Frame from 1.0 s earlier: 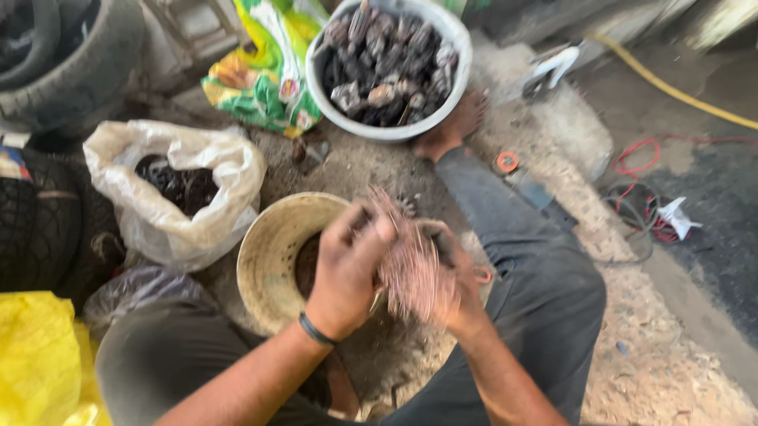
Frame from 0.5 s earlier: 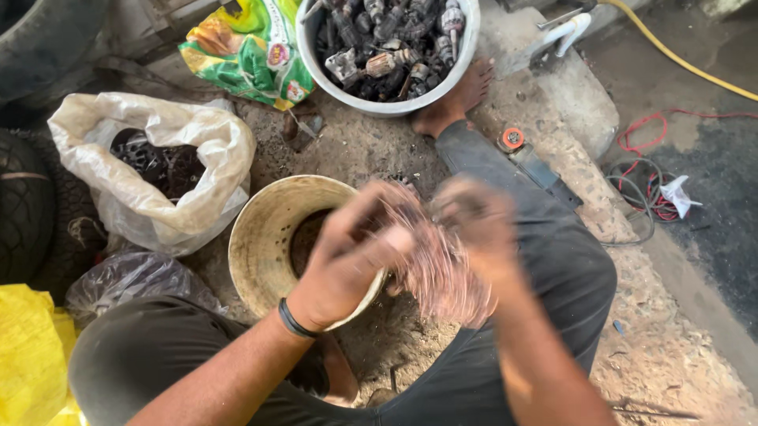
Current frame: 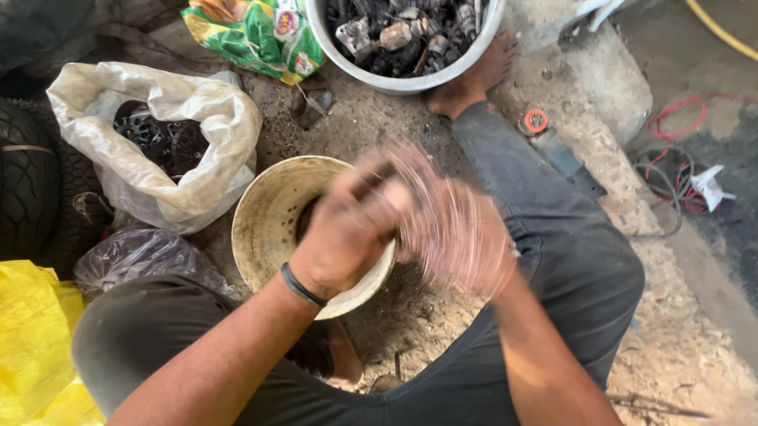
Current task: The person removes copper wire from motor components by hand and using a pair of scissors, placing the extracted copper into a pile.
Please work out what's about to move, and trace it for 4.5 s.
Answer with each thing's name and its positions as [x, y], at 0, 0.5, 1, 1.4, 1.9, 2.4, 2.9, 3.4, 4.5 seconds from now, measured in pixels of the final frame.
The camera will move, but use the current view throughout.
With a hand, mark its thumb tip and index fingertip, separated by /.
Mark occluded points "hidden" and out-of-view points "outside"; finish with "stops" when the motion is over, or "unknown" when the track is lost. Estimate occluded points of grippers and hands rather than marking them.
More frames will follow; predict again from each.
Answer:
tangled copper wire bundle: [448, 231] [436, 218] [442, 235] [442, 229] [441, 222] [460, 226] [666, 247] [470, 219] [433, 247]
toothed metal stator core: hidden hidden hidden hidden hidden [353, 207] [416, 250] [375, 224] [345, 205]
left hand: [411, 200]/[410, 160] [394, 188]/[400, 167] [400, 216]/[400, 187] [383, 196]/[384, 162] [435, 231]/[433, 195] [399, 196]/[385, 171] [418, 232]/[433, 214] [389, 196]/[384, 190] [351, 172]/[345, 178]
right hand: [414, 222]/[423, 203] [460, 183]/[441, 196] [439, 201]/[427, 209] [423, 221]/[424, 218] [432, 258]/[428, 186] [443, 229]/[441, 192] outside/[663, 178] [460, 217]/[456, 193] [414, 232]/[429, 228]

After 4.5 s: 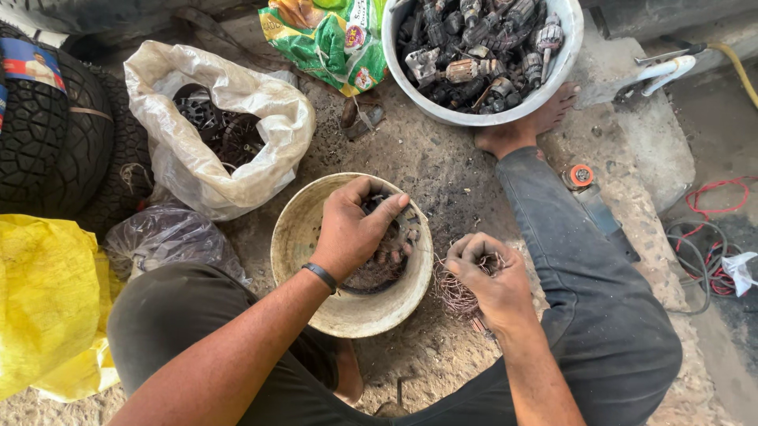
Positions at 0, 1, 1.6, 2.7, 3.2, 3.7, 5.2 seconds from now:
tangled copper wire bundle: [465, 284] [467, 287] [462, 281] [469, 281] [484, 276] [473, 285] hidden
toothed metal stator core: [388, 227] [374, 210] [390, 225] [385, 224] [377, 217] [388, 234] [393, 239]
left hand: [402, 198]/[392, 201] [382, 175]/[375, 183] [399, 193]/[394, 198] [393, 189]/[392, 198] [378, 179]/[377, 188] [400, 204]/[393, 205] [401, 211]/[387, 209]
right hand: [449, 266]/[464, 265] [446, 266]/[447, 275] [459, 250]/[452, 236] [454, 244]/[448, 244] [501, 230]/[500, 239] [462, 254]/[466, 216] [468, 249]/[463, 247]

